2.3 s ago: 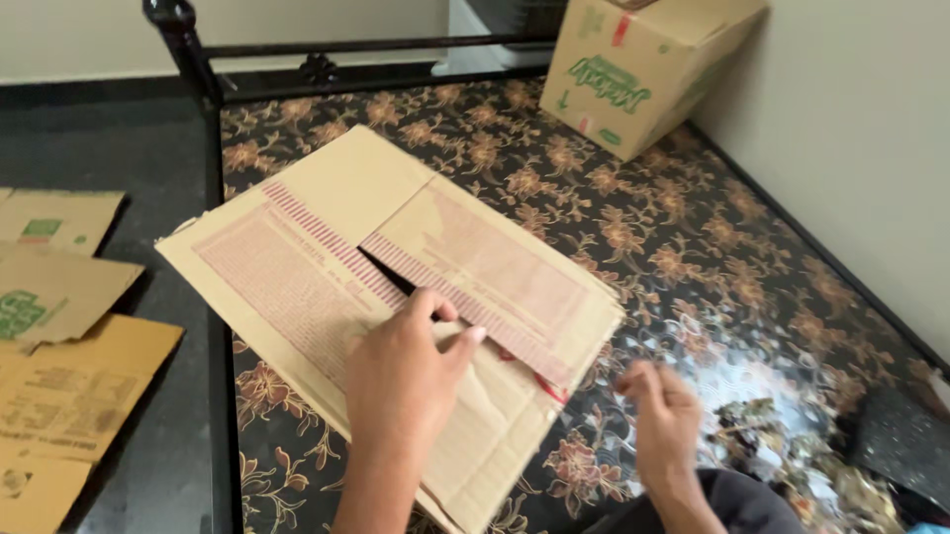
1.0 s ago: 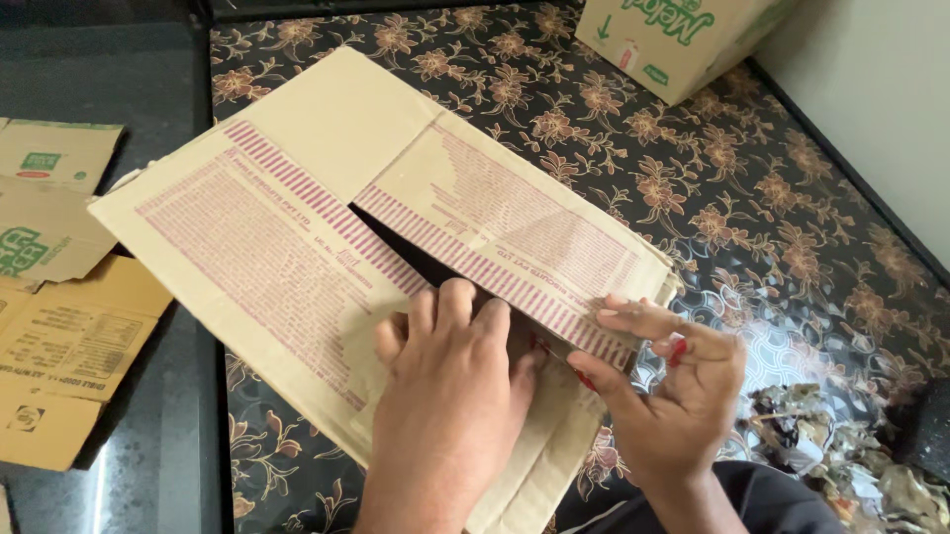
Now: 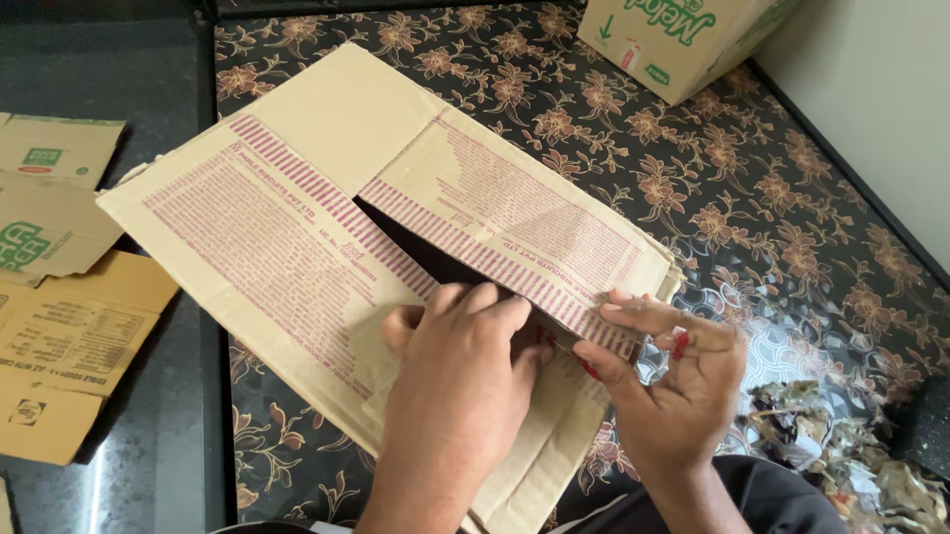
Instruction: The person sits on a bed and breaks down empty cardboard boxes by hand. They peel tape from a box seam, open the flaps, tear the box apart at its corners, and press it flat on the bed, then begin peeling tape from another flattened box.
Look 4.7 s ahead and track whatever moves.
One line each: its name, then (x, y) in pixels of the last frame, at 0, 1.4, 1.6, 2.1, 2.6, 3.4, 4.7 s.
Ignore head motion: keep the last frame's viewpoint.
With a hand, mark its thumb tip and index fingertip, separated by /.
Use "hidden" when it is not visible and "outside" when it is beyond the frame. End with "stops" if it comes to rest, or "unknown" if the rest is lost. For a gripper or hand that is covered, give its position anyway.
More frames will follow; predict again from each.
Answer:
clear packing tape with red print: (678, 344) (677, 346) (678, 345) (680, 337) (721, 336) (655, 362) (575, 382)
left hand: (539, 354)/(527, 326) (505, 331)/(508, 328) (505, 332)/(510, 330) (535, 332)/(540, 338) (575, 338)/(580, 302) (550, 334)/(547, 305) (541, 324)/(537, 301)
right hand: (582, 349)/(666, 329) (583, 347)/(664, 335) (585, 345)/(664, 324) (588, 356)/(667, 326) (669, 354)/(709, 335) (640, 378)/(662, 372) (585, 377)/(581, 390)

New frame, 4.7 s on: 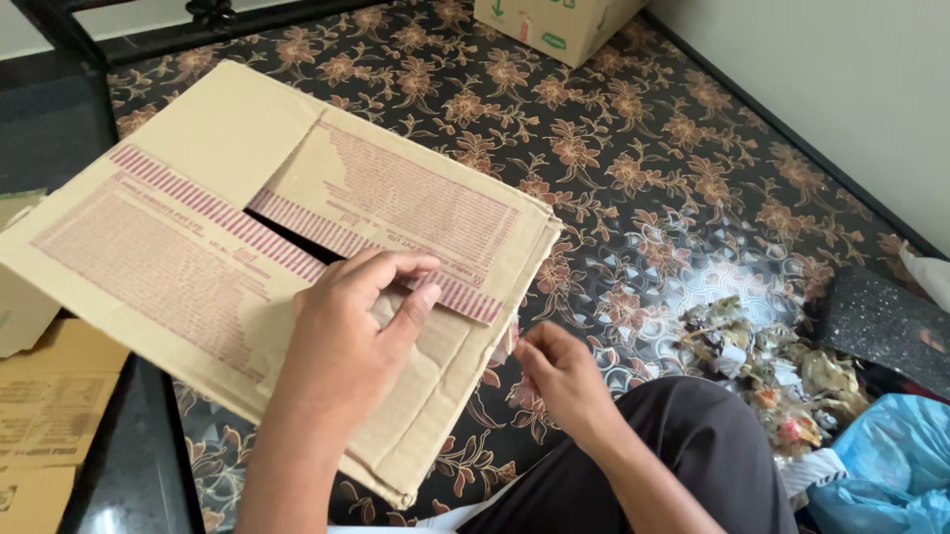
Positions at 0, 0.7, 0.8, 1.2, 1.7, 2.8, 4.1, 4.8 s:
clear packing tape with red print: (512, 343) (512, 337) (509, 337) (506, 337) (520, 333) (528, 282) (536, 297) (518, 295)
left hand: (436, 290)/(433, 270) (435, 289)/(432, 268) (434, 288)/(429, 268) (432, 285)/(427, 264) (429, 285)/(427, 262) (529, 312)/(498, 224) (505, 303)/(493, 249) (494, 313)/(476, 285)
right hand: (516, 336)/(517, 349) (517, 337)/(507, 350) (515, 334)/(507, 353) (518, 338)/(515, 358) (553, 331)/(549, 342) (537, 281)/(542, 269) (628, 283)/(576, 246) (537, 325)/(523, 300)

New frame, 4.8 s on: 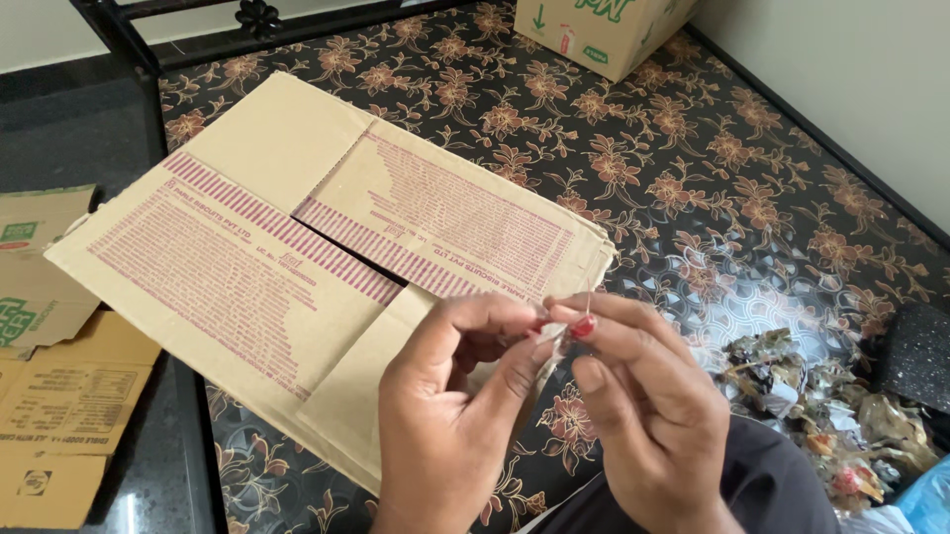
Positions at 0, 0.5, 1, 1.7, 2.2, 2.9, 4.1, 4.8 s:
clear packing tape with red print: (568, 328) (603, 318) (534, 323) (549, 328) (555, 353) (553, 347) (549, 348) (556, 354)
left hand: (542, 346)/(524, 314) (583, 372)/(577, 332) (538, 344)/(524, 300) (519, 325)/(517, 300) (549, 344)/(547, 325) (543, 352)/(551, 324) (552, 354)/(546, 305) (544, 343)/(540, 296)
right hand: (588, 361)/(573, 333) (596, 331)/(605, 323) (542, 368)/(546, 308) (592, 350)/(581, 304) (571, 380)/(581, 354) (589, 371)/(609, 341) (569, 361)/(576, 331) (563, 372)/(567, 320)

